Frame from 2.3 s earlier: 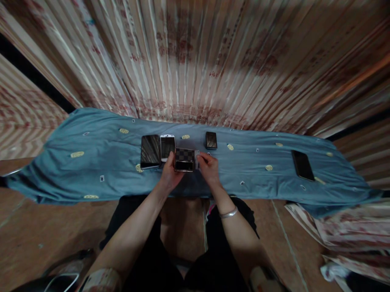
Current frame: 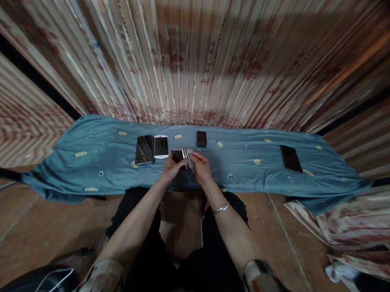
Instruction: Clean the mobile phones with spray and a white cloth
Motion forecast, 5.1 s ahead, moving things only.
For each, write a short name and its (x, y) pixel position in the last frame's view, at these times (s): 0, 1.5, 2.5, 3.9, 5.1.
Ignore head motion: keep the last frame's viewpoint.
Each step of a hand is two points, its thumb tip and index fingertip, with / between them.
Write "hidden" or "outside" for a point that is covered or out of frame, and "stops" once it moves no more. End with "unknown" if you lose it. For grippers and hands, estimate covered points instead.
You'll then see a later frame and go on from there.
checkered flip phone with rose-gold trim: (180, 157) (173, 157) (173, 158) stops
small white cloth: (191, 158) (177, 154) stops
left hand: (189, 160)/(181, 153) (175, 156)/(174, 153) (173, 152)/(179, 154) stops
right hand: (187, 152)/(188, 153) (176, 153)/(173, 151) (175, 156)/(171, 151) (179, 158)/(173, 150) (179, 159)/(173, 150)

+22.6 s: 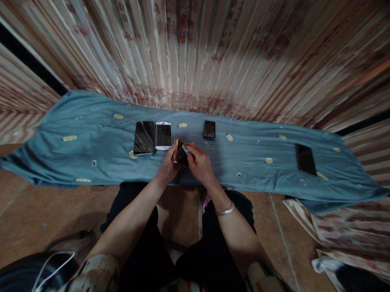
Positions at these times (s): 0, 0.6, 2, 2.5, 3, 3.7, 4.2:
checkered flip phone with rose-gold trim: (180, 152) (181, 153) (186, 149) (192, 154) (187, 152) (185, 152) (181, 149)
small white cloth: (185, 148) (187, 148) (196, 155) (195, 146) (197, 156) (193, 154) (191, 153)
left hand: (177, 142)/(182, 144) (180, 143)/(184, 147) (191, 154)/(183, 140) (199, 167)/(192, 148) (194, 159)/(189, 146) (184, 146)/(187, 150) (180, 142)/(187, 145)
right hand: (188, 153)/(180, 147) (188, 153)/(181, 145) (195, 150)/(189, 149) (197, 148)/(189, 144) (199, 151)/(191, 147) (193, 153)/(186, 148) (195, 154)/(185, 152)

